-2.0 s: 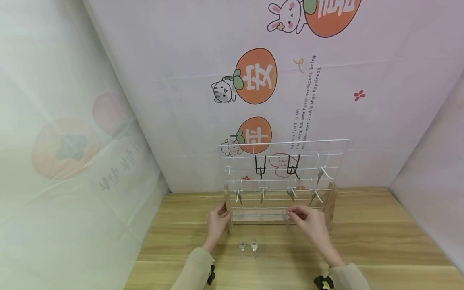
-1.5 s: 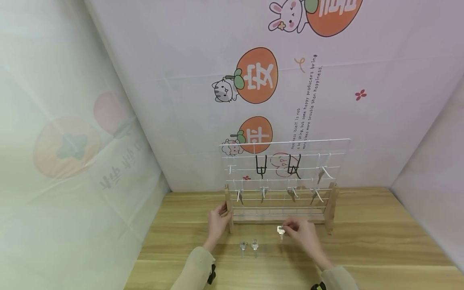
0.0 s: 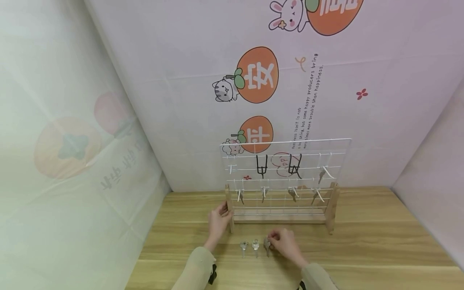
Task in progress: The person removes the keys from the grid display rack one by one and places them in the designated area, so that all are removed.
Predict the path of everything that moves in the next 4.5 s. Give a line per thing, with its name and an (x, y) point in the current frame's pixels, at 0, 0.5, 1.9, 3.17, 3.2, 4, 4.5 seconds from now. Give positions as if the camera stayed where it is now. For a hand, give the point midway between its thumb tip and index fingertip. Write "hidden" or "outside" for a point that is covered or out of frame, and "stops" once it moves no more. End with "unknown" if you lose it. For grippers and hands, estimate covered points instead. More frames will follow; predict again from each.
right hand: (273, 240) (273, 241) (276, 244) (291, 228) (292, 227) (320, 199) (332, 180)

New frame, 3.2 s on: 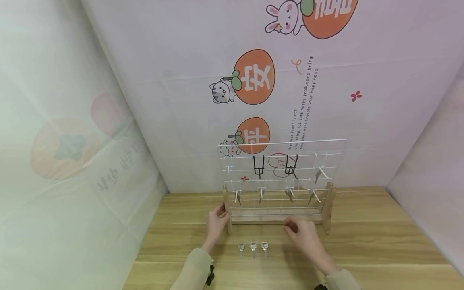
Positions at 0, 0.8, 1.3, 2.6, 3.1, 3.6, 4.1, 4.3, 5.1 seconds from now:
silver key: (318, 175) (318, 175) (318, 175) (316, 176) (314, 176) (316, 178) (320, 181) (321, 183) (324, 186)
right hand: (289, 227) (316, 199) (328, 180) (323, 171) (322, 172) (325, 174) (330, 177) (331, 178) (335, 181)

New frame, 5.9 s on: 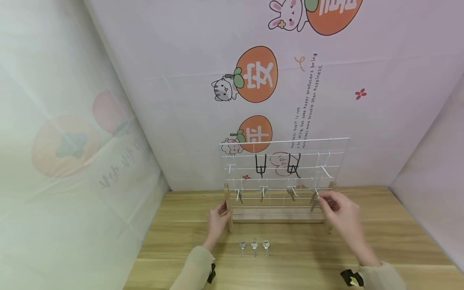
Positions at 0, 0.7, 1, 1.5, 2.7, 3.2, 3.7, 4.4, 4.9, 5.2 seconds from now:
silver key: (315, 202) (300, 225) (295, 233) (290, 239) (278, 245) stops
right hand: (323, 199) (305, 220) (301, 227) (295, 233) (283, 239) (282, 239) (282, 240) (283, 241) (285, 241) (283, 238)

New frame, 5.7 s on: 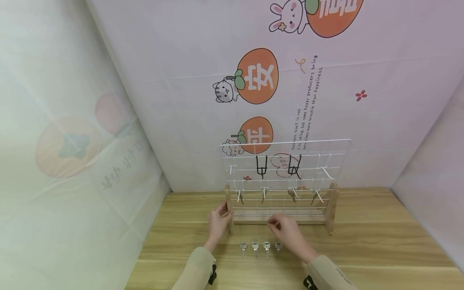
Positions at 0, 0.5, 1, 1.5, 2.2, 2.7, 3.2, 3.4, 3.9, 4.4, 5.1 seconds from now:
silver key: (241, 197) (241, 197) (241, 197) (241, 197) (241, 197) (241, 197) (240, 200) (240, 201) (240, 202) (240, 206) (245, 213)
right hand: (273, 226) (259, 213) (250, 204) (247, 197) (246, 195) (245, 195) (246, 195) (246, 196) (245, 199) (245, 202) (252, 211)

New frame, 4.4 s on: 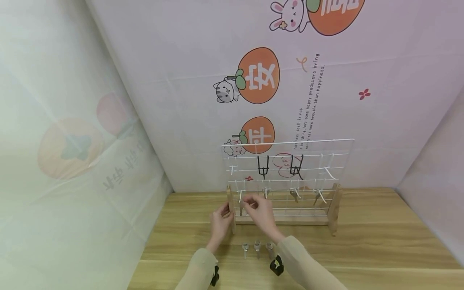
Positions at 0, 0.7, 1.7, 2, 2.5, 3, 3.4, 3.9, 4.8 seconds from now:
silver key: (241, 207) (247, 214) (282, 237) (288, 244) (292, 246) stops
right hand: (247, 202) (253, 212) (289, 234) (295, 237) (297, 240) (299, 241) (299, 241) (300, 243) (304, 245)

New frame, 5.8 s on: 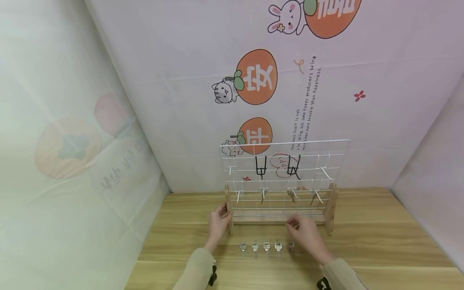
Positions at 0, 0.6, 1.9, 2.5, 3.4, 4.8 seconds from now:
silver key: (263, 196) (263, 196) (263, 197) (262, 202) (262, 204) (293, 227)
right hand: (292, 225) (276, 205) (270, 193) (271, 197) (270, 199) (298, 224)

